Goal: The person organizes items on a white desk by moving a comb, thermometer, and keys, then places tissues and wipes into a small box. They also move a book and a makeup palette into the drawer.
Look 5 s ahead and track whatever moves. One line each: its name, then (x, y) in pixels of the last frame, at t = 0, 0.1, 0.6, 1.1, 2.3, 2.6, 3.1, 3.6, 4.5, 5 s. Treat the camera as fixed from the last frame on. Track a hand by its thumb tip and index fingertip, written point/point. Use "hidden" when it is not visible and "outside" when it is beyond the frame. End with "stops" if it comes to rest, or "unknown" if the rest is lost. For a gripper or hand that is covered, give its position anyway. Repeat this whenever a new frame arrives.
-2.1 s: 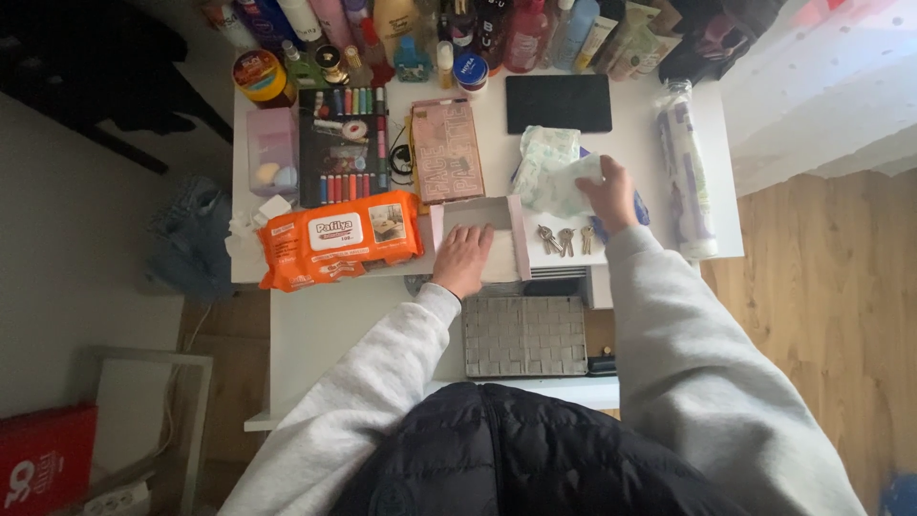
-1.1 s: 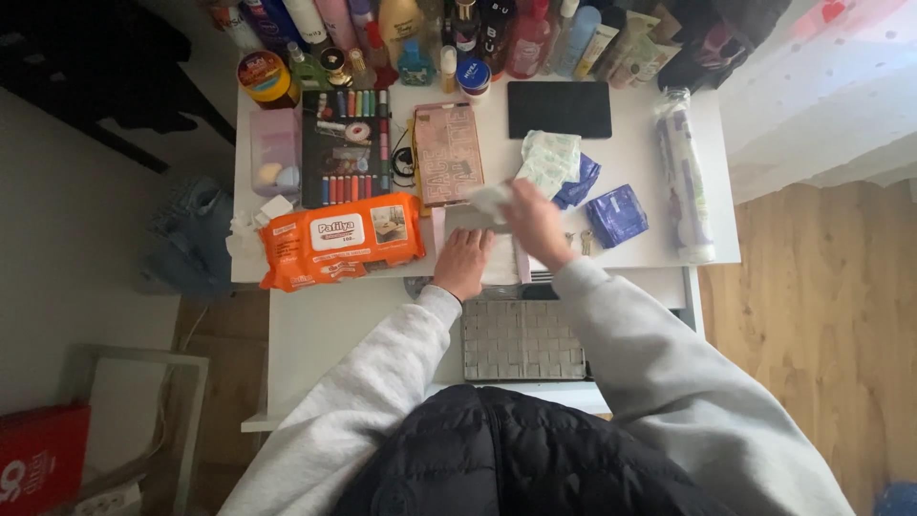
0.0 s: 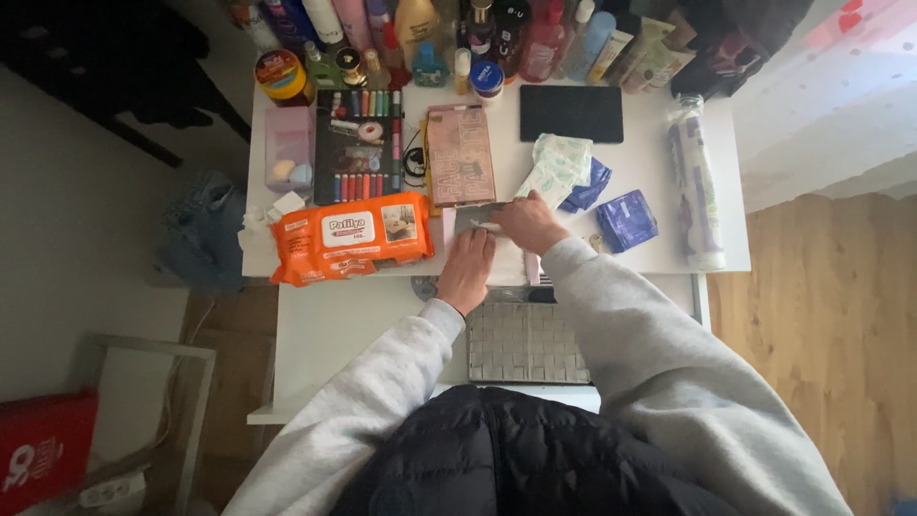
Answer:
left hand: (473, 274)/(493, 240) (474, 277)/(489, 238) (477, 280)/(490, 227) (472, 277)/(486, 218) (486, 285)/(506, 224) stops
right hand: (513, 223)/(509, 227) (507, 225)/(508, 229) (509, 233)/(515, 229) (505, 227)/(505, 217) (517, 230)/(513, 208) (516, 225)/(522, 191) (526, 196)/(528, 201) (533, 191)/(538, 200) (538, 269)/(542, 277) (542, 277)/(544, 282)

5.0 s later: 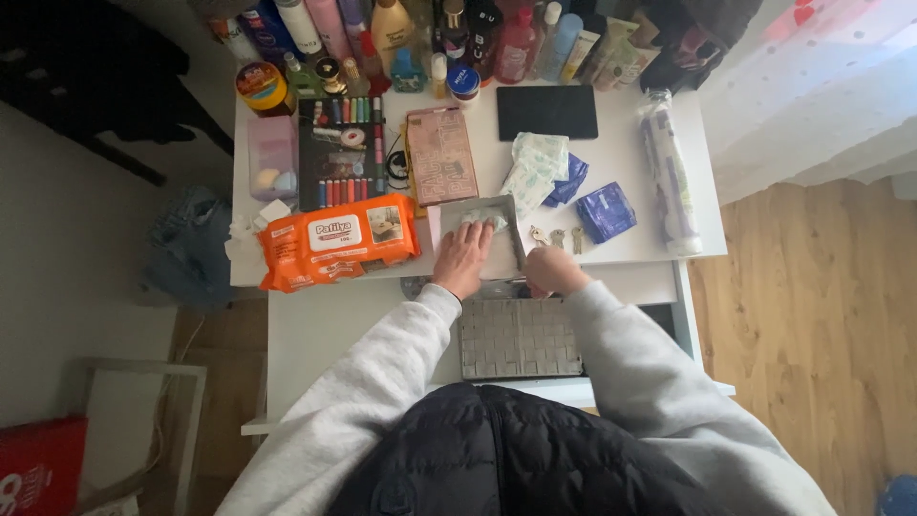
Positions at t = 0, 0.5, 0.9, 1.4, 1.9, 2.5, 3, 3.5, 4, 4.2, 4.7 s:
narrow pink cardboard strip: (517, 234) (520, 230) (518, 228) (517, 227) (517, 225) (514, 225) (513, 228) (510, 222) (509, 222) (503, 223) (499, 229)
right hand: (529, 273)/(531, 278) (531, 216)/(532, 219) (518, 216)/(520, 214) (511, 202)/(521, 208) (511, 201)/(521, 209) (505, 207)/(515, 207) (506, 213)/(523, 210) (507, 225)/(524, 223) (511, 233)/(528, 235) (507, 232)/(521, 233) (511, 247)/(528, 251)

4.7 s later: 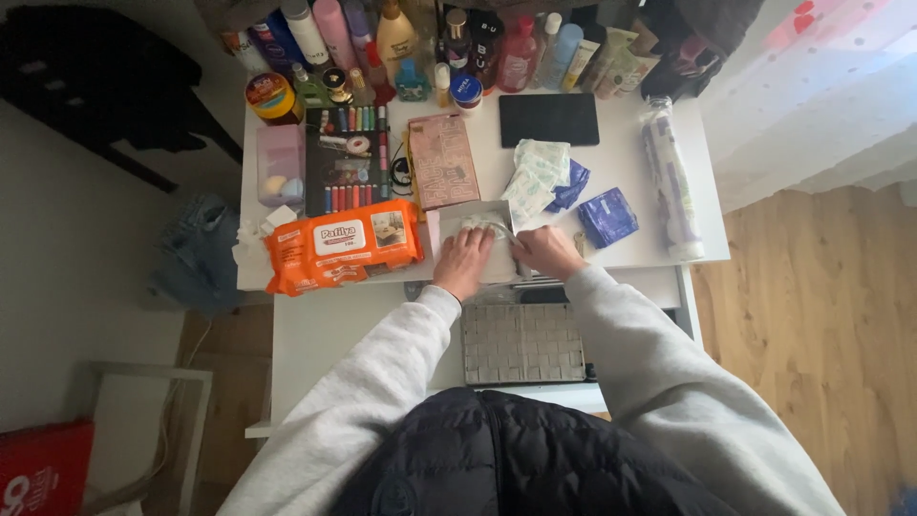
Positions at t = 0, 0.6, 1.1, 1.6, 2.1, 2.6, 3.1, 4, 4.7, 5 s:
pale green wrapped pad: (481, 225) (483, 228) (485, 227) (491, 228) (496, 222) (498, 231) (497, 229) (499, 218) stops
pale green wrapped pad: (526, 192) (526, 192) (526, 192) (526, 192) (526, 192) (526, 192) (526, 192) (526, 192) (539, 190) (541, 179)
small pink cardboard box: (474, 244) (474, 244) (476, 243) (478, 245) (480, 246) (479, 253) (479, 251) (478, 247) (506, 248) (498, 249)
narrow pink cardboard strip: (500, 231) (495, 243) (488, 261) (590, 205) (606, 214) stops
left hand: (470, 278)/(491, 230) (470, 277)/(491, 231) (471, 280)/(491, 232) (475, 283)/(496, 219) (489, 289)/(497, 210) (499, 242)/(498, 226) (500, 250)/(502, 222) (504, 235)/(505, 216) (529, 188)/(541, 182) (526, 161)/(542, 163)
right hand: (513, 250)/(530, 253) (515, 261)/(532, 264) (519, 270)/(524, 270) (571, 234)/(578, 243) (598, 234)/(616, 240) (495, 285)/(520, 265) (504, 276)/(521, 254) stops

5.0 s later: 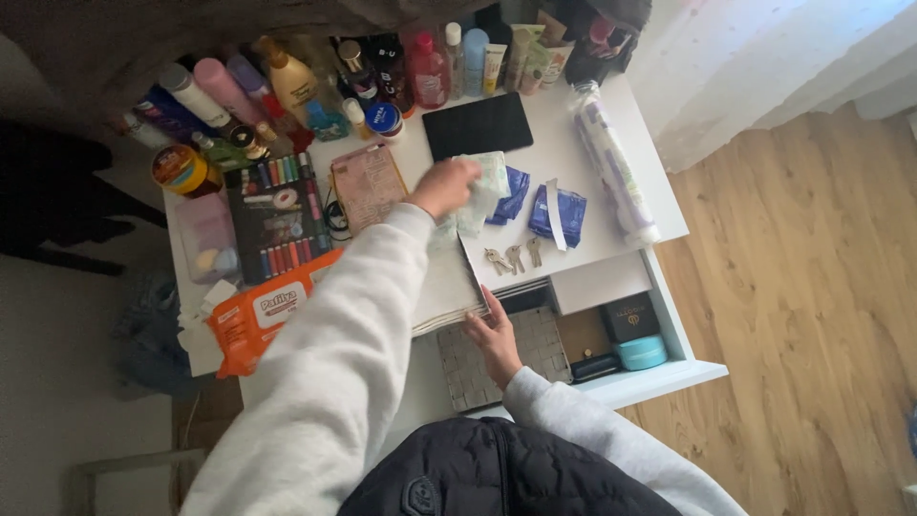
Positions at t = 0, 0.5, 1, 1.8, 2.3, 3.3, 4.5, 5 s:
pale green wrapped pad: (476, 205) (429, 230) (440, 249) stops
pale green wrapped pad: (457, 218) (457, 218) (457, 218) (457, 218) (457, 218) (439, 197) (422, 257) (427, 249)
small pink cardboard box: (449, 284) (430, 288) (432, 289) (437, 289) stops
left hand: (462, 183)/(479, 180) (410, 228)/(418, 216) (421, 251)/(435, 242) (450, 288)/(445, 252) (443, 281)/(442, 251) (430, 272)/(439, 251) (429, 272)/(418, 246) (426, 266)/(426, 247)
right hand: (465, 313)/(479, 285) (465, 315)/(481, 290) (465, 316)/(481, 291) (459, 314)/(481, 291) (514, 246)/(522, 233) (467, 186)/(464, 171) (452, 240)/(449, 240) (504, 178)/(522, 161)

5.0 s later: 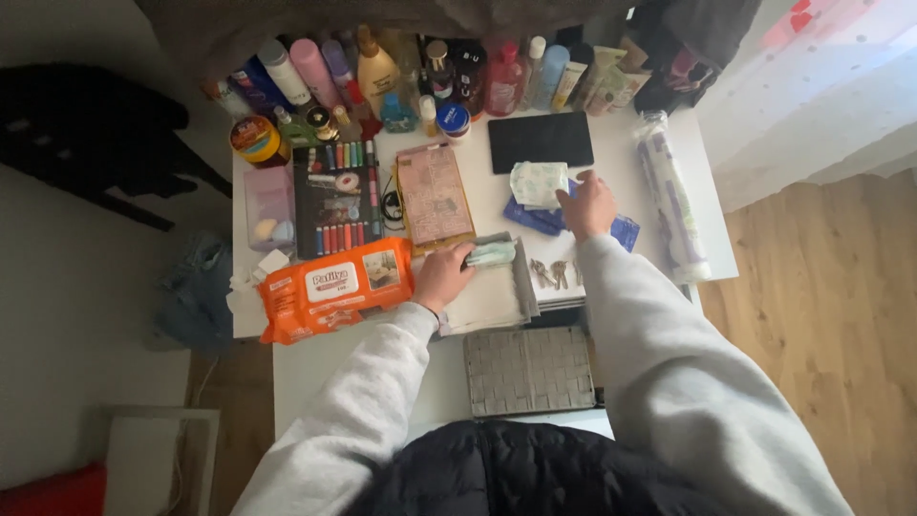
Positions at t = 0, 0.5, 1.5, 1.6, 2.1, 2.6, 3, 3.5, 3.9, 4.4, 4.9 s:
pale green wrapped pad: (539, 183) (536, 179) (491, 225) (491, 231) (482, 245) stops
right hand: (559, 192)/(579, 178) (541, 194)/(564, 179) (510, 230)/(509, 199) (510, 234)/(500, 202) (497, 246)/(488, 229) (505, 231)/(497, 219) (508, 225)/(502, 218) (505, 227)/(504, 225) (507, 241)/(498, 220) (492, 262)/(479, 239) (504, 260)/(487, 244)

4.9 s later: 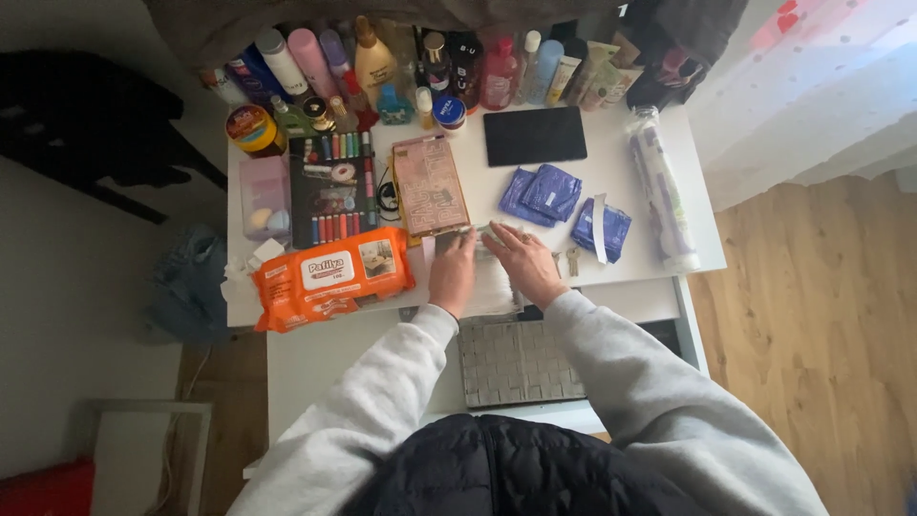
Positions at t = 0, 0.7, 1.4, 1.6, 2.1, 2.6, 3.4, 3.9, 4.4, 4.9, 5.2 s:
blue wrapped pad: (602, 229) (601, 228) (605, 225) (620, 204) (506, 196) (481, 217) (474, 235) (457, 236) (460, 233) (468, 230) (468, 230)
left hand: (468, 257)/(472, 229) (445, 248)/(445, 225) (439, 253)/(417, 235) (437, 251)/(415, 237) (443, 252)/(435, 232) (474, 267)/(476, 238) (470, 265)/(469, 246) (472, 266)/(467, 246) (476, 265)/(474, 243) stops
right hand: (500, 252)/(483, 236) (617, 225)/(636, 212) (620, 218)/(636, 219) (636, 203)/(648, 200) (525, 200)/(521, 183) (495, 214)/(489, 203) (484, 234)/(478, 227) (464, 229)/(460, 229) (473, 224)/(468, 228) (565, 185)/(572, 174) (559, 203)/(582, 166)

